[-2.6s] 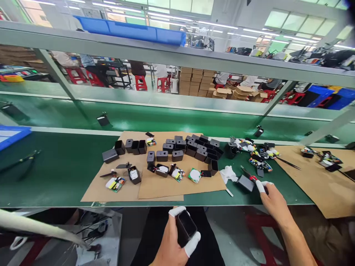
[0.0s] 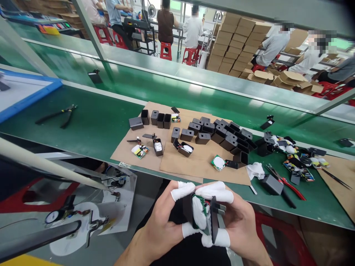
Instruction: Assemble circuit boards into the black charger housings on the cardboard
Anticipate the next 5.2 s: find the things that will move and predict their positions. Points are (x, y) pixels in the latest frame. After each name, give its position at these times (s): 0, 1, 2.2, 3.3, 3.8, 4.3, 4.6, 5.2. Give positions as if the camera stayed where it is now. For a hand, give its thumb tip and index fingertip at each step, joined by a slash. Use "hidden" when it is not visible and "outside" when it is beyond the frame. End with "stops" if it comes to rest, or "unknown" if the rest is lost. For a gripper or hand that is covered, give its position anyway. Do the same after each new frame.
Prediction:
black charger housing: (187, 210) (187, 210) (187, 211) (185, 211) (186, 211) (190, 214) (183, 202) (198, 188)
green circuit board with plug cap: (202, 214) (200, 212) (203, 215) (199, 213) (198, 212) (188, 200) hidden hidden
left hand: (199, 223)/(196, 190) (199, 223)/(194, 193) (200, 227)/(194, 193) (200, 226)/(195, 192) (195, 221)/(194, 192) (186, 226)/(184, 190) (169, 184)/(194, 191) (185, 190)/(188, 181)
right hand: (199, 247)/(204, 198) (196, 239)/(201, 197) (202, 245)/(208, 201) (197, 235)/(201, 201) (195, 231)/(200, 200) (206, 236)/(203, 193) (195, 220)/(199, 190) (210, 184)/(204, 174)

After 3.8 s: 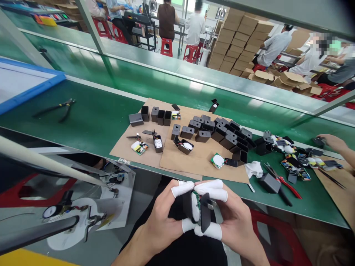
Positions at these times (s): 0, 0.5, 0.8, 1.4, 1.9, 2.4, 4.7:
black charger housing: (186, 207) (190, 209) (183, 198) (199, 185) (198, 188) (197, 185) hidden
green circuit board with plug cap: (198, 208) (189, 196) hidden hidden hidden hidden hidden
left hand: (194, 217)/(194, 188) (186, 221)/(184, 186) (170, 180)/(194, 187) (185, 186)/(188, 178) (193, 197)/(183, 184) (197, 195)/(179, 180) (172, 154)/(177, 151)
right hand: (195, 226)/(200, 196) (206, 231)/(203, 190) (195, 215)/(199, 186) (210, 181)/(204, 170) (208, 181)/(204, 174) (208, 184)/(206, 173) unknown

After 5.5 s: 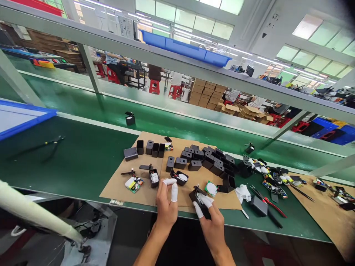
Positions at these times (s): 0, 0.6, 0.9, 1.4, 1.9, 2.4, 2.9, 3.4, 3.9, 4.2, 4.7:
black charger housing: (200, 202) (199, 191) (198, 195) (216, 188) (200, 191) (201, 191) (190, 125) (185, 126) stops
green circuit board with plug cap: (202, 197) (201, 193) (200, 191) (201, 190) (201, 189) (202, 189) (192, 150) (186, 123) stops
green circuit board with plug cap: (211, 188) (211, 188) (211, 188) (211, 188) (211, 188) (211, 188) (211, 188) (211, 188) (211, 188) (211, 188) (223, 202)
left hand: (173, 185)/(176, 184) (173, 184)/(177, 184) (173, 183)/(177, 183) (175, 182)/(178, 182) (174, 184)/(178, 183) (174, 184)/(177, 184) (172, 184)/(176, 185) (175, 183)/(174, 182) (183, 182)/(173, 175) (189, 192)/(181, 182) (230, 201)/(228, 201)
right hand: (199, 205)/(198, 197) (202, 202)/(200, 194) (200, 201)/(200, 193) (223, 201)/(213, 192) (200, 201)/(198, 194) (199, 202)/(201, 194) (192, 125)/(194, 124) (198, 140)/(202, 143) (205, 188)/(208, 179) (213, 191)/(210, 181) (244, 221)/(243, 203)

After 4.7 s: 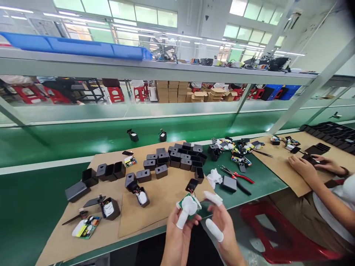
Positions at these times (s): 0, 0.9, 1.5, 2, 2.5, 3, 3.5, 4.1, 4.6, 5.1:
black charger housing: (200, 176) (207, 198) (196, 237) (195, 243) (193, 243) (195, 245) (195, 243) (188, 256) (178, 228) (179, 228)
green circuit board with plug cap: (189, 205) (251, 218) (223, 237) (215, 243) (210, 242) (208, 241) (187, 221) (181, 230) hidden hidden
left hand: (188, 207)/(191, 204) (217, 207)/(211, 199) (208, 244)/(195, 213) (212, 244)/(204, 217) (208, 246)/(199, 217) (203, 252)/(201, 223) (182, 241)/(181, 215) outside/(170, 225) (181, 249)/(165, 226) (181, 239)/(168, 230)
right hand: (207, 220)/(207, 198) (265, 228)/(251, 201) outside/(217, 216) outside/(211, 229) outside/(207, 228) outside/(201, 222) (203, 261)/(200, 213) outside/(195, 228) (183, 224)/(180, 210) (181, 215)/(178, 211)

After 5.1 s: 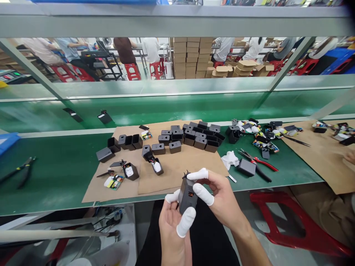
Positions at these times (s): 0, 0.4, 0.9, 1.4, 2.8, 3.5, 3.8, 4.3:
black charger housing: (188, 197) (187, 197) (188, 196) (185, 185) (195, 162) (194, 168) (195, 173) (196, 174)
left hand: (190, 205)/(177, 196) (189, 206)/(176, 194) (193, 208)/(177, 190) (190, 192)/(177, 183) (176, 178)/(173, 170) (177, 178)/(174, 172) stops
right hand: (191, 185)/(188, 181) (190, 187)/(188, 183) (190, 188)/(187, 181) (189, 177)/(187, 174) (200, 171)/(200, 164) (200, 176)/(198, 168) (196, 179)/(193, 173) (197, 179)/(198, 170)

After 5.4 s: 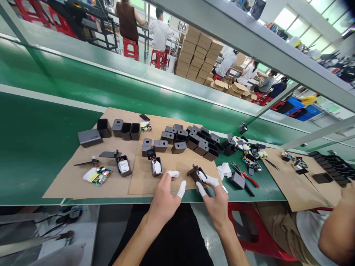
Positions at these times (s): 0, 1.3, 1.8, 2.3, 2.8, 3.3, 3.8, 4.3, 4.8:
black charger housing: (199, 179) (210, 179) (201, 178) (199, 178) (200, 177) (200, 177) (210, 177) (219, 187) (202, 176)
right hand: (201, 184)/(203, 179) (216, 183)/(211, 177) (204, 184)/(203, 178) (199, 183)/(200, 176) (200, 182)/(203, 172) (198, 182)/(204, 172) (214, 181)/(217, 172) (224, 197)/(215, 187) (204, 184)/(202, 178)

